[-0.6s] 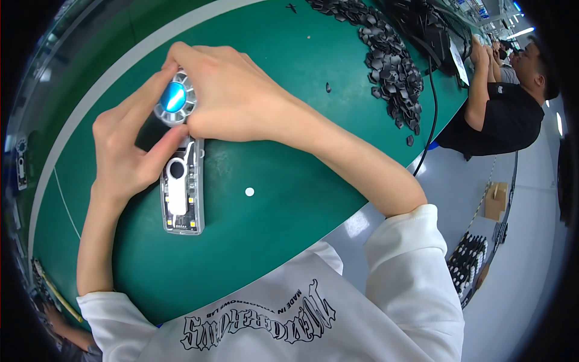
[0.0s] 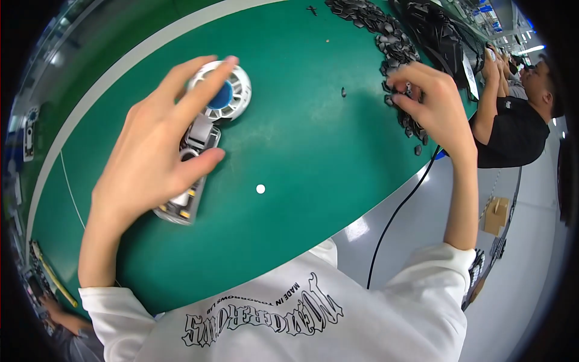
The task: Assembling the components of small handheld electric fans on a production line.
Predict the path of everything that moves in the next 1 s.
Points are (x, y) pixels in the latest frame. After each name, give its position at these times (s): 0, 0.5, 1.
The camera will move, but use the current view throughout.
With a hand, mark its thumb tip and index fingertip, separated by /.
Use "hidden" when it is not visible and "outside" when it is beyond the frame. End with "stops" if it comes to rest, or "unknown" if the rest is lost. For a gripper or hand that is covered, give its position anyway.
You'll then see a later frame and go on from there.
white handheld fan with blue center cap: (204, 134) (208, 117) (221, 132)
left hand: (201, 154)/(232, 70) (220, 138)/(229, 64) (230, 161)/(242, 87)
right hand: (396, 96)/(389, 77) (397, 80)/(393, 71) (262, 144)/(249, 137)

